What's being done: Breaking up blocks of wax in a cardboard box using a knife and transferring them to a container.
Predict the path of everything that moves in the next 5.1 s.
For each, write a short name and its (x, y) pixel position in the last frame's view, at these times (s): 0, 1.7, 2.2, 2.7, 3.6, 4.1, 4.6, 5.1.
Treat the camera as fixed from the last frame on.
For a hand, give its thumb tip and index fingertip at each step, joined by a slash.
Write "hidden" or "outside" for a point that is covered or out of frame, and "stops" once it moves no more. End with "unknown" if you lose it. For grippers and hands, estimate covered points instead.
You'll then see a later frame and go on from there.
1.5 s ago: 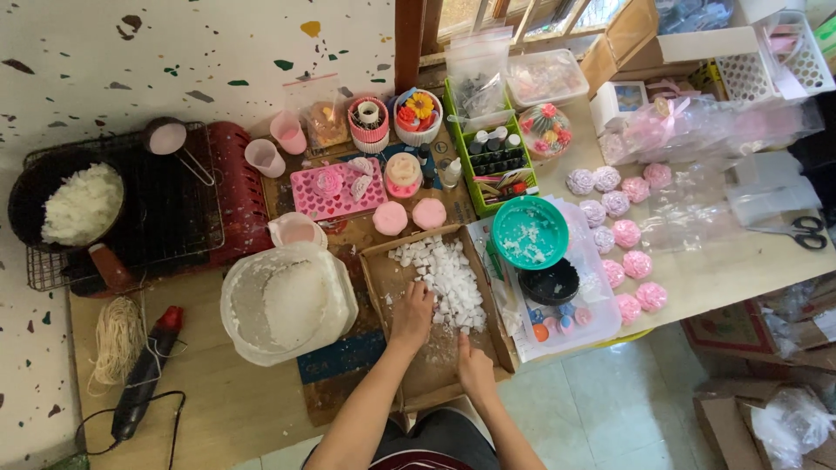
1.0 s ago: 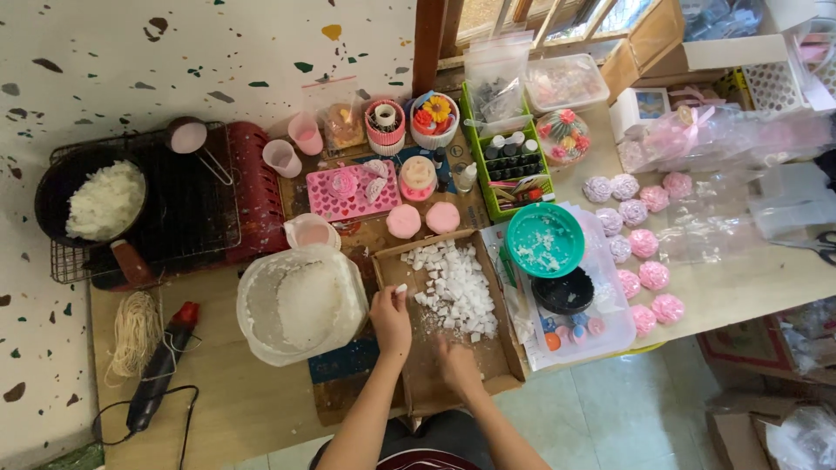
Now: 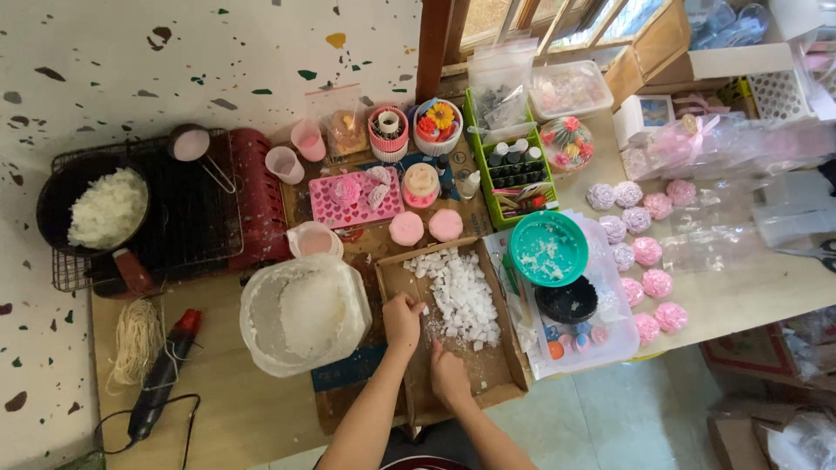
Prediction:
shallow cardboard box: (451, 329) (346, 352) (272, 389) (212, 384) (185, 406) (173, 410) (175, 411) (124, 444)
knife with a wooden handle: (434, 334) (471, 366) (372, 433) (331, 409) (375, 328) (418, 351) (447, 297) (319, 351)
pile of white wax chunks: (460, 295) (372, 296) (316, 343) (273, 336) (260, 336) (268, 325) (260, 332) (209, 360)
right hand: (437, 340)/(440, 364) (476, 406)/(480, 405) (423, 466)/(422, 441) (373, 423)/(366, 399) (419, 350)/(416, 325) (408, 396)/(424, 375) (418, 332)/(429, 332) (369, 374)/(366, 350)

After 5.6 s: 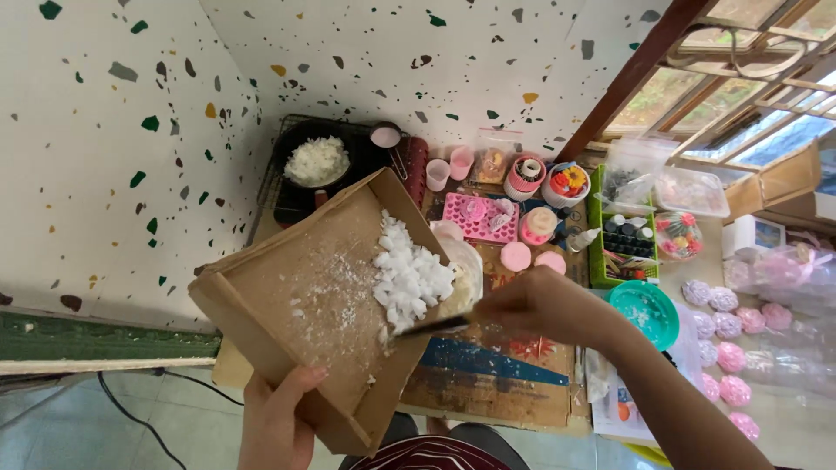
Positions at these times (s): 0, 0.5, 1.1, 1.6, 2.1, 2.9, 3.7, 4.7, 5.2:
shallow cardboard box: (327, 307) (333, 302) (334, 303) (341, 302) (339, 302) (346, 302) stops
knife with a wooden handle: (451, 322) (467, 302) (474, 303) (433, 327) (460, 309) (444, 315) (430, 328) (439, 322) (445, 302)
pile of white wax chunks: (410, 275) (413, 267) (411, 267) (418, 262) (420, 263) (422, 258) stops
left hand: (316, 365)/(306, 337) (334, 365)/(315, 339) (341, 369)/(317, 338) (367, 376)/(332, 347) (360, 371)/(332, 346) (368, 371)/(331, 349) (373, 374)/(338, 344) (380, 376)/(343, 347) (377, 375)/(344, 352)
right hand: (492, 325)/(474, 315) (500, 319)/(486, 301) (515, 332)/(500, 310) (450, 385)/(445, 339) (485, 362)/(472, 320) (465, 365)/(452, 318) (454, 385)/(446, 340) (455, 377)/(451, 330) (463, 346)/(456, 309)

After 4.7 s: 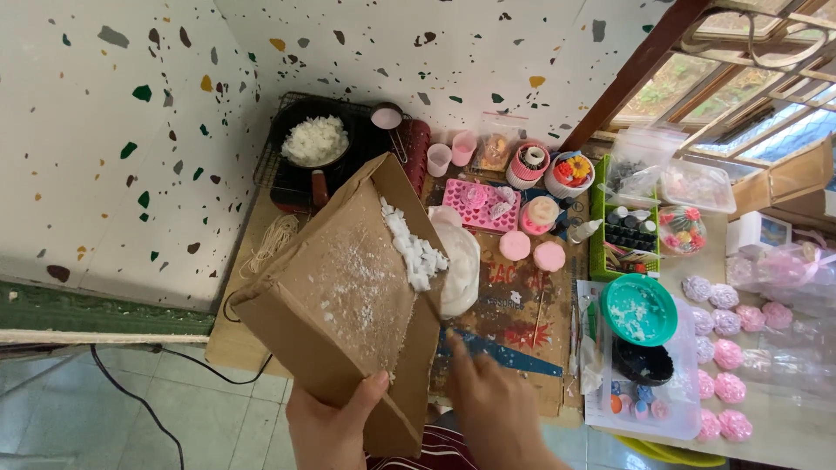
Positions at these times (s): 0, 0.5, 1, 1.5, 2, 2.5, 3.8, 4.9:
shallow cardboard box: (346, 298) (348, 300) (354, 300) (356, 299) (358, 288) (367, 290) (406, 286) (407, 274)
knife with a wooden handle: (441, 320) (448, 299) (429, 247) (439, 268) (428, 315) (458, 293) (447, 289) (442, 325)
pile of white wax chunks: (418, 253) (420, 250) (419, 255) (426, 259) (425, 252) (427, 251) (463, 272) (463, 272)
left hand: (380, 375)/(343, 344) (378, 374)/(344, 349) (385, 377)/(352, 349) (393, 374)/(360, 345) (401, 380)/(365, 349) (406, 376)/(370, 348) (430, 388)/(394, 346) (423, 377)/(389, 338)
right hand: (457, 376)/(454, 328) (465, 344)/(459, 306) (456, 278)/(450, 260) (463, 286)/(466, 279) (447, 373)/(443, 332) (468, 340)/(468, 309) (460, 328)/(459, 304) (455, 386)/(456, 343)

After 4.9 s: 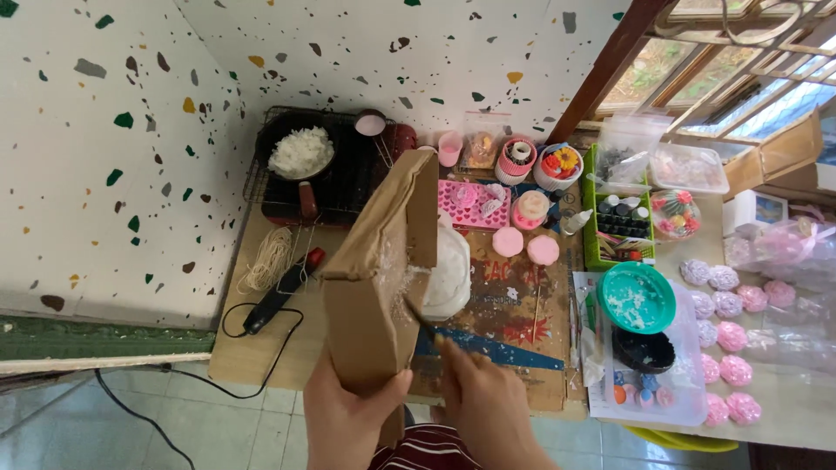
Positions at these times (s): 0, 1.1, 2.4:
shallow cardboard box: (381, 274) (416, 277) hidden
knife with a wooden handle: (425, 322) (447, 306) (542, 334)
left hand: (403, 373)/(369, 338) (411, 389)/(371, 305) unknown
right hand: (441, 381)/(440, 339) (447, 328)/(445, 318) (548, 364)/(542, 365)

